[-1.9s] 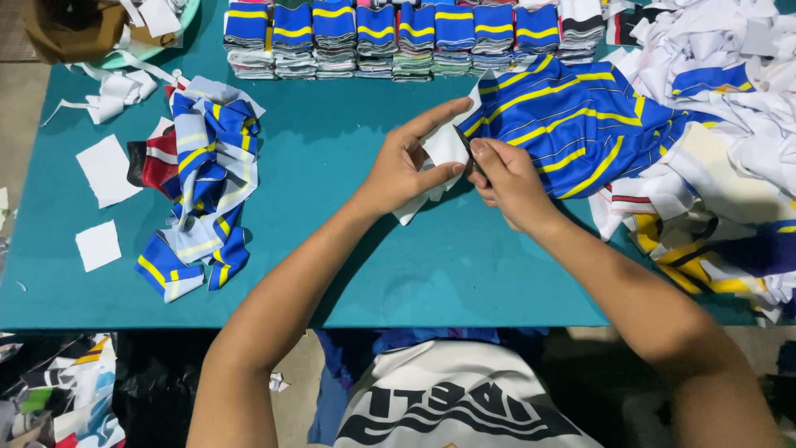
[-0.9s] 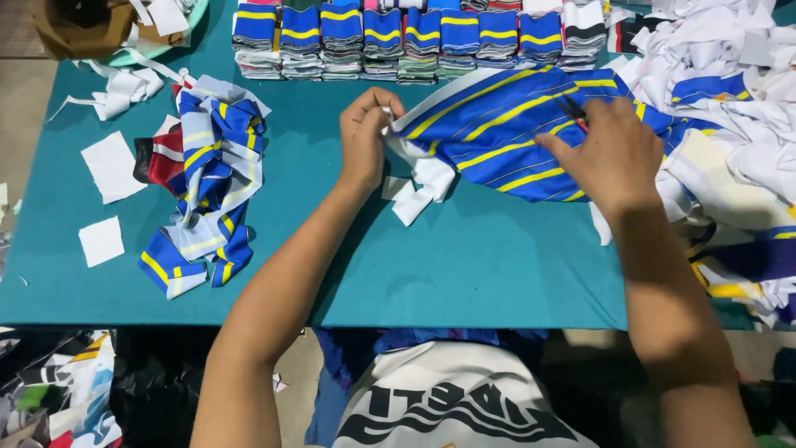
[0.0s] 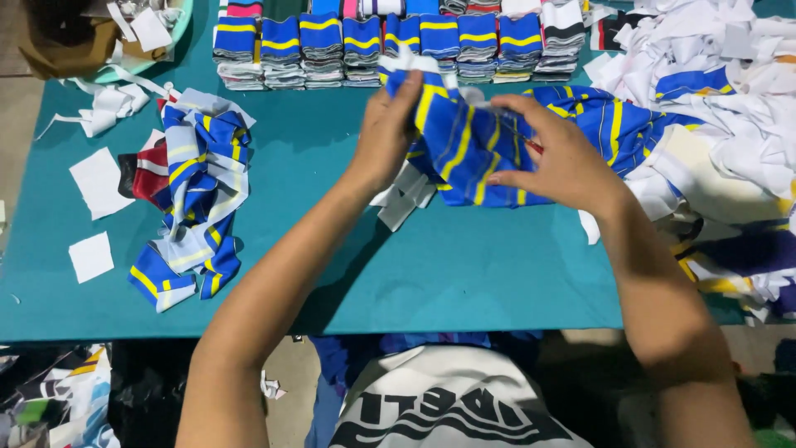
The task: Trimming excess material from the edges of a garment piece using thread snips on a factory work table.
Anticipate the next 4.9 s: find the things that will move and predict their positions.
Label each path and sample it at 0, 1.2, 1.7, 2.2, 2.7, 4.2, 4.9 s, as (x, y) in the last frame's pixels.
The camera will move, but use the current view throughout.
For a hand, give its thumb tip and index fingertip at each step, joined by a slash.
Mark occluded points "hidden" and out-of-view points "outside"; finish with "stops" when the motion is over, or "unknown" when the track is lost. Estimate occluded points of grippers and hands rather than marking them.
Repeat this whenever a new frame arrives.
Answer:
blue fabric piece with yellow stripes: (498, 143) (479, 185) (476, 167) (485, 152) (491, 138) (534, 113) (535, 119)
red-handled thread snips: (534, 147) (584, 121) (591, 79) (570, 102) (545, 108) (500, 122) (494, 136)
left hand: (417, 76)/(433, 101) (379, 145)/(337, 149) (371, 104)/(328, 131) (370, 120)/(356, 141) (391, 142)/(365, 179) (462, 176)/(454, 155) (445, 140)/(438, 140)
right hand: (489, 180)/(489, 109) (547, 149)/(590, 141) (559, 89)/(582, 65) (561, 109)/(574, 90) (545, 116)/(541, 103) (467, 140)/(485, 146) (463, 148)/(471, 146)

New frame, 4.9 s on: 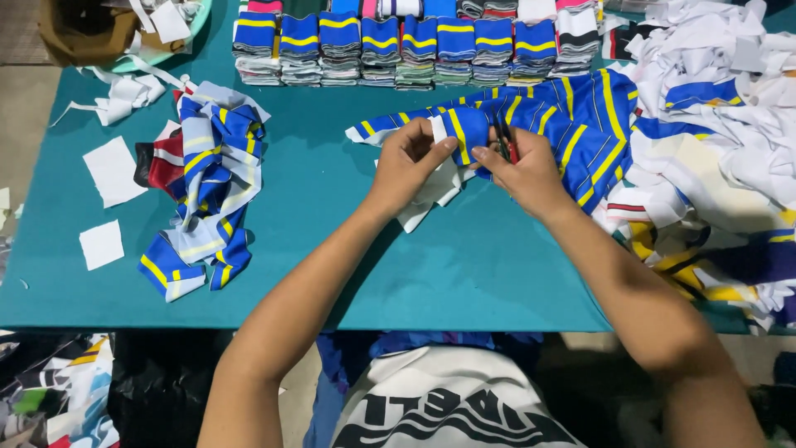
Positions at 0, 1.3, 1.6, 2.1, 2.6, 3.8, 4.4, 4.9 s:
red-handled thread snips: (505, 141) (508, 134) (511, 133) (475, 160) (484, 161) (458, 159) (457, 159) (463, 162)
left hand: (459, 142)/(451, 142) (444, 150)/(460, 119) (458, 150)/(463, 106) (443, 134)/(439, 100) (442, 143)/(441, 107) (439, 145)/(432, 90) (447, 149)/(437, 90) (453, 157)/(444, 94)
right hand: (474, 151)/(482, 149) (481, 144)/(482, 133) (487, 142)/(487, 133) (464, 158)/(454, 172) (497, 141)/(462, 154) (472, 158)/(473, 190) stops

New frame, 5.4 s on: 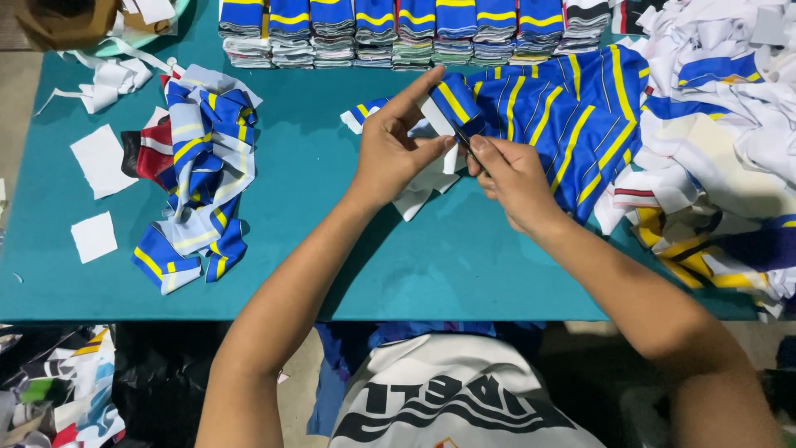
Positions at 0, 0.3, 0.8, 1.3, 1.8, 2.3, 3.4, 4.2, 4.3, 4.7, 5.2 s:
left hand: (453, 139)/(439, 72) (457, 142)/(446, 76) (457, 143)/(444, 76) (461, 145)/(449, 78) (461, 145)/(449, 76) (463, 147)/(452, 81) (459, 160)/(452, 97) (461, 157)/(449, 93) (461, 158)/(449, 93) (462, 165)/(457, 97) (462, 162)/(450, 91)

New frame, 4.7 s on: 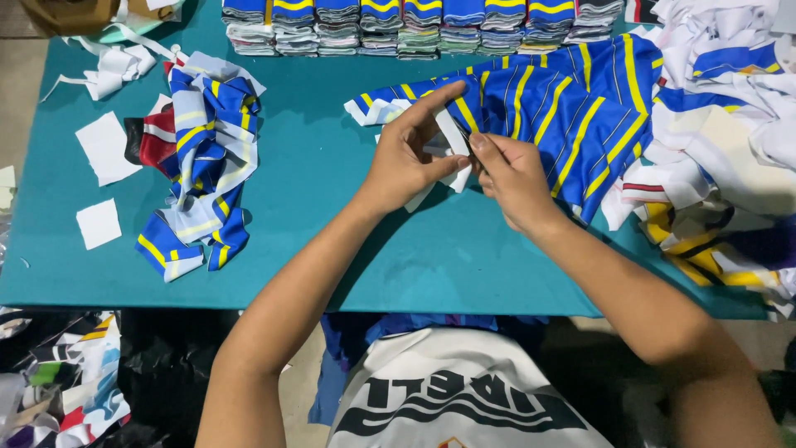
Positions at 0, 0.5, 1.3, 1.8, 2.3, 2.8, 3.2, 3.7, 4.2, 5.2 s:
blue fabric piece with yellow stripes: (551, 109) (551, 109) (551, 110) (550, 109) (551, 108) (541, 105) (542, 101) (513, 88) (513, 115) (523, 97)
red-handled thread snips: (470, 147) (470, 147) (474, 149) (474, 149) (472, 134) (527, 117) (511, 138) (602, 81) (528, 123) (582, 85)
left hand: (466, 157)/(463, 87) (466, 154)/(456, 80) (471, 162)/(465, 86) (471, 170)/(469, 91) (468, 151)/(448, 57) (443, 115)/(453, 89) (442, 115)/(452, 106) (354, 74)/(358, 69) (439, 144)/(458, 110) (441, 123)/(439, 64)
right hand: (473, 139)/(480, 169) (473, 139)/(486, 171) (477, 139)/(473, 166) (475, 135)/(468, 172) (481, 128)/(469, 149) (491, 126)/(493, 127) (473, 167)/(483, 153) (595, 77)/(579, 60) (533, 134)/(529, 119) (579, 78)/(579, 59)

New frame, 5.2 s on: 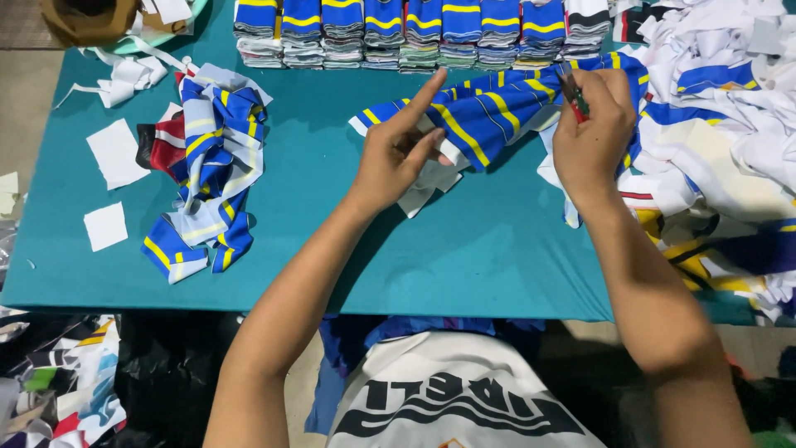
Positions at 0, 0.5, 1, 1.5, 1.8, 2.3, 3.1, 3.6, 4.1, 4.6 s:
blue fabric piece with yellow stripes: (520, 109) (528, 106) (527, 110) (504, 123) (511, 117) (519, 122) stops
red-handled thread snips: (575, 98) (503, 149) (510, 134) (510, 135) (564, 136) (586, 109) (524, 136) (544, 118) (561, 118) (542, 111)
left hand: (443, 133)/(441, 77) (456, 141)/(459, 85) (461, 141)/(445, 141) (443, 137)/(429, 113) (454, 161)/(436, 130) (423, 129)/(439, 117) (414, 117)/(415, 100) (426, 123)/(434, 102) (414, 125)/(439, 116) (429, 123)/(447, 116)
right hand: (572, 93)/(572, 74) (472, 145)/(473, 120) (486, 125)/(486, 134) (485, 142)/(509, 98) (540, 136)/(574, 106) (574, 116)/(589, 69) (518, 143)/(522, 129) (527, 119)/(534, 119) (537, 105)/(539, 96) (523, 110)/(536, 100)

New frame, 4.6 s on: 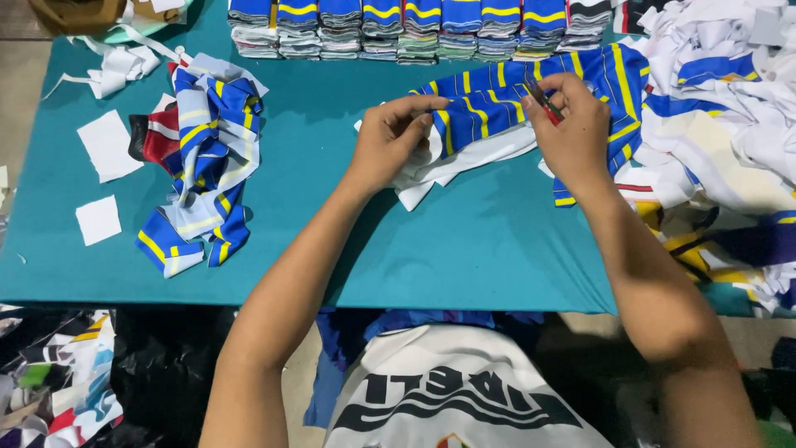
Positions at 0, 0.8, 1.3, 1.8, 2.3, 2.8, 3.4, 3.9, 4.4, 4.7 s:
blue fabric piece with yellow stripes: (520, 107) (536, 102) (542, 99) (539, 100) (539, 101) (540, 100) (539, 101) (539, 100) (538, 99) (519, 100)
red-handled thread snips: (544, 101) (456, 151) (463, 156) (463, 145) (465, 145) (467, 142) (468, 142) (469, 140) (474, 139) (544, 109)
left hand: (429, 113)/(448, 106) (438, 128)/(443, 87) (458, 144)/(455, 87) (458, 142)/(447, 79) (460, 143)/(449, 78) (467, 154)/(460, 86) (467, 167)/(466, 92) (465, 173)/(470, 95) (455, 156)/(451, 82) (403, 86)/(415, 72)
right hand: (525, 100)/(538, 90) (469, 137)/(455, 179) (468, 132)/(450, 163) (468, 130)/(462, 162) (470, 128)/(465, 162) (471, 129)/(468, 162) (474, 125)/(462, 162) (474, 123)/(462, 161) (483, 121)/(466, 157) (515, 122)/(559, 88)

